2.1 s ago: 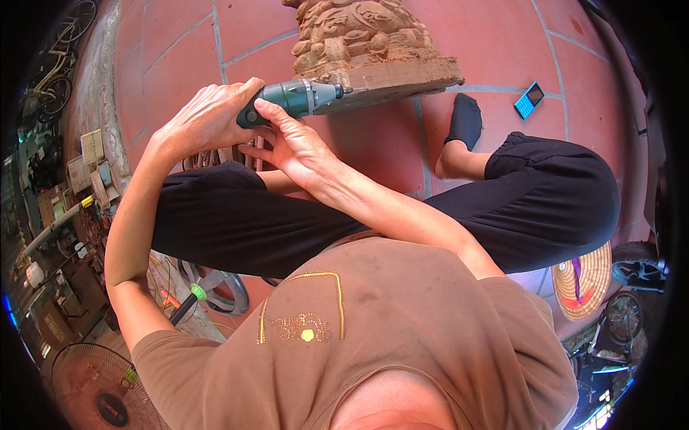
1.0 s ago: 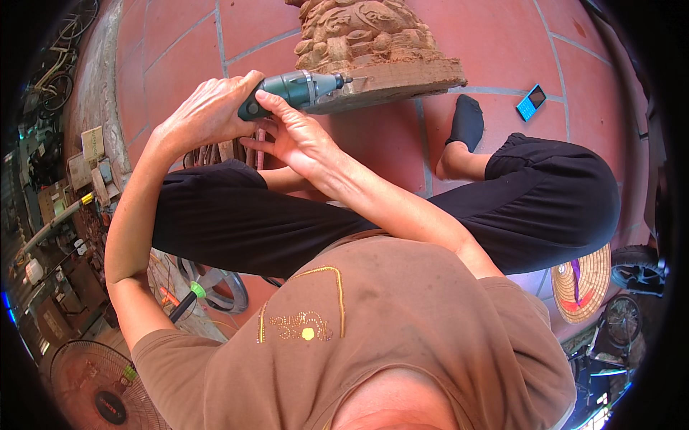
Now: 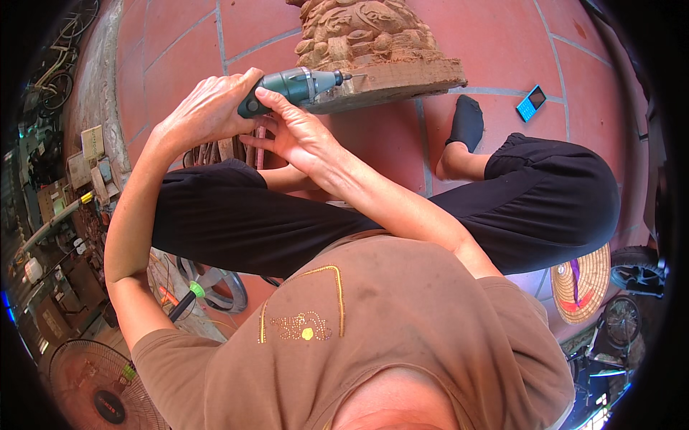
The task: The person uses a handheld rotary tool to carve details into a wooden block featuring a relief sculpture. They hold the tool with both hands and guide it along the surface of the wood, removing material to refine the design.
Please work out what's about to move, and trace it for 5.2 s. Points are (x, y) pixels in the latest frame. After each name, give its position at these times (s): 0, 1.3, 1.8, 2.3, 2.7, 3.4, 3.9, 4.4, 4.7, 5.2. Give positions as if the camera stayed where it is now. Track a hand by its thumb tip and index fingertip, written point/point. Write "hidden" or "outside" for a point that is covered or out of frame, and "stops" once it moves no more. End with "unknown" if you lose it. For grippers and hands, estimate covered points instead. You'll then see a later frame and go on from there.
right hand: (260, 93)/(259, 90) (260, 92)/(258, 90) (261, 91)/(258, 91) (260, 91)/(259, 89) (259, 93)/(257, 93) (260, 92)/(259, 90) (261, 91)/(258, 89) (260, 103)/(257, 99) (263, 107)/(261, 103) (264, 107)/(261, 103)

